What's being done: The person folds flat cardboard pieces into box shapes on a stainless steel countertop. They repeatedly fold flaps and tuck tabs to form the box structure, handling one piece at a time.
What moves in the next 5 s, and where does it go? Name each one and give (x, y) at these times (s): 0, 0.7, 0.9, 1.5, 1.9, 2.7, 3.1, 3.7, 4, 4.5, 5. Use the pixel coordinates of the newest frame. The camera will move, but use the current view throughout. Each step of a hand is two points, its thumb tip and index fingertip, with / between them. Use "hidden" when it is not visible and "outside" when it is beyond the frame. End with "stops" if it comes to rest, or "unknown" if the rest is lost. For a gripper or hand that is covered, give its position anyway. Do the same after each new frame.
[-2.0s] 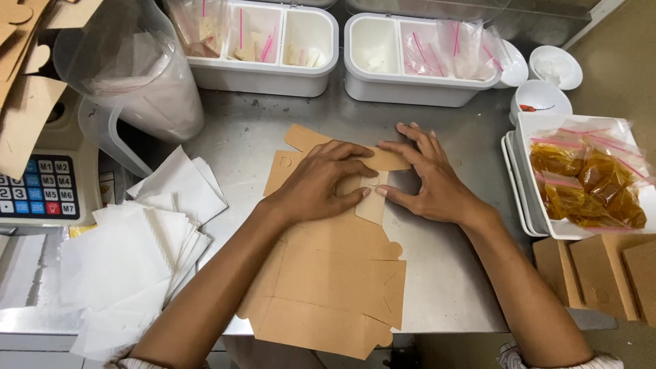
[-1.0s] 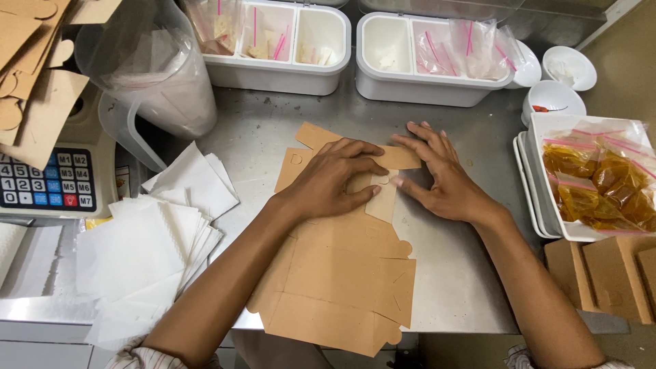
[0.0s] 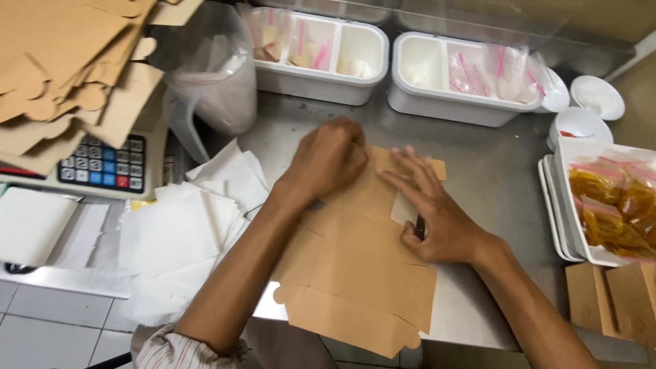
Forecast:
brown die-cut cardboard box blank: (359, 236) (393, 236) (397, 235) (400, 236) stops
left hand: (361, 156)/(360, 147) (351, 138)/(338, 156) (355, 141)/(360, 156) (355, 169)/(353, 161) (351, 171)/(353, 162) (353, 219)/(355, 166) (353, 168)/(353, 165) (354, 195)/(356, 164) (354, 210)/(357, 166) (351, 173)/(355, 165) (357, 207)/(357, 168)
right hand: (408, 229)/(377, 173) (414, 193)/(371, 160) (420, 193)/(367, 158) (403, 182)/(366, 179) stops

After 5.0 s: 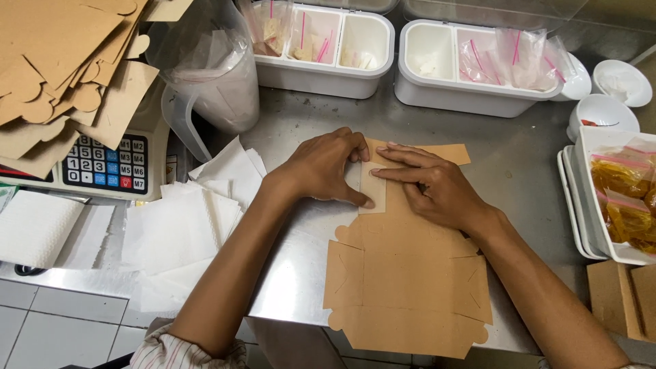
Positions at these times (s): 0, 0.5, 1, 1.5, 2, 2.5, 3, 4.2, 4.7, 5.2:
brown die-cut cardboard box blank: (408, 238) (404, 237) (418, 163) (444, 164) (395, 209) (372, 217) (371, 215) (355, 222) stops
left hand: (362, 204)/(362, 164) (361, 187)/(357, 167) (345, 97)/(350, 75) (323, 138)/(317, 145) (343, 259)/(369, 238) (398, 216)/(403, 160) (400, 217)/(406, 159) (391, 225)/(389, 151) (390, 231)/(392, 150) (394, 225)/(392, 151)
right hand: (409, 177)/(376, 174) (454, 184)/(488, 170) (529, 116)/(547, 110) (635, 183)/(527, 173) (462, 236)/(448, 262) (425, 246)/(448, 200) (427, 241)/(449, 201) (415, 191)/(407, 171) (398, 237)/(393, 158) (399, 208)/(393, 158)

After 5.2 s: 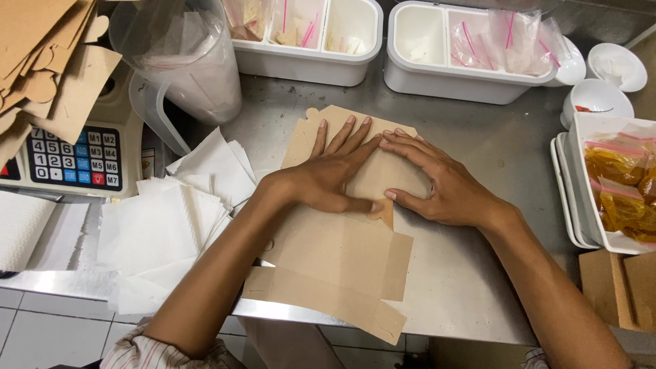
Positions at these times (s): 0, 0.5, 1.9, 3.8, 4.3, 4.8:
brown die-cut cardboard box blank: (341, 216) (341, 216) (341, 216) (343, 212) (344, 219) (356, 220)
left hand: (382, 217)/(381, 141) (380, 212)/(380, 139) (381, 212)/(379, 139) (354, 159)/(365, 108) (310, 150)/(282, 148) (325, 160)/(311, 164)
right hand: (388, 200)/(381, 148) (389, 229)/(380, 154) (389, 219)/(380, 154) unknown

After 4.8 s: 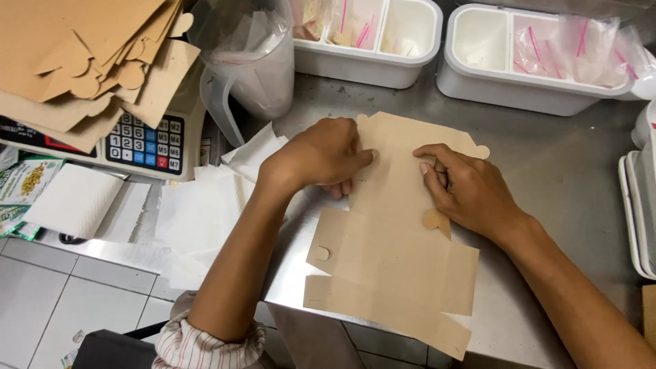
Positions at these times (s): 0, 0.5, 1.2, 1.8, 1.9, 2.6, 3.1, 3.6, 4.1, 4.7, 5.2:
brown die-cut cardboard box blank: (397, 223) (430, 228) stops
left hand: (372, 160)/(356, 164) (388, 196)/(394, 188) (389, 193)/(396, 187) (382, 207)/(382, 175) (383, 210)/(382, 176) (384, 207)/(384, 178) (382, 212)/(384, 178) (383, 198)/(385, 177) (384, 196)/(386, 177) (381, 206)/(386, 179) (374, 227)/(389, 180)
right hand: (430, 167)/(420, 157) (429, 176)/(425, 164) (404, 215)/(407, 153) stops

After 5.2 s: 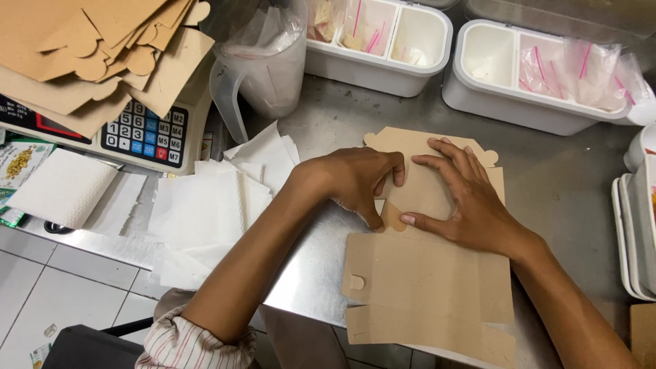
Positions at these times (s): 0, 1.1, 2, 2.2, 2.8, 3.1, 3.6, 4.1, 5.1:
brown die-cut cardboard box blank: (427, 236) (429, 235) (446, 226) (463, 179) (427, 169) (415, 193) (407, 221) (407, 219) (398, 220)
left hand: (376, 233)/(393, 187) (378, 235)/(394, 190) (407, 151)/(410, 145) (389, 152)/(405, 100) (372, 162)/(347, 155) (396, 142)/(372, 134) (442, 214)/(442, 178) (447, 212)/(447, 158) (432, 219)/(440, 147)
right hand: (405, 222)/(412, 162) (408, 219)/(411, 162) (517, 202)/(503, 200) (557, 210)/(536, 194) (487, 169)/(489, 160) (462, 193)/(466, 197) (463, 210)/(461, 203) (461, 189)/(446, 183) (438, 222)/(440, 149)

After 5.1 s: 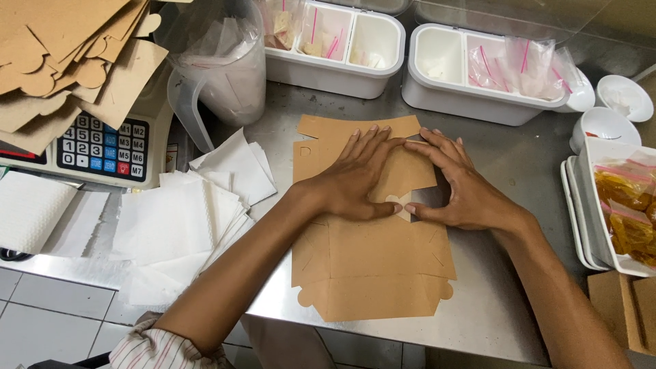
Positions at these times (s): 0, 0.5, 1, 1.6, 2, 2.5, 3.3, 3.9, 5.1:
left hand: (400, 211)/(402, 142) (399, 211)/(402, 142) (398, 211)/(402, 143) (399, 211)/(401, 142) (375, 160)/(373, 137) (310, 217)/(304, 190) (325, 215)/(348, 182) (330, 199)/(341, 167) (334, 218)/(330, 165)
right hand: (407, 214)/(403, 144) (413, 195)/(407, 145) (415, 190)/(409, 146) (407, 217)/(403, 147) (409, 197)/(399, 150) (416, 199)/(381, 164) (412, 200)/(368, 168) (366, 220)/(340, 201) (366, 218)/(342, 201)

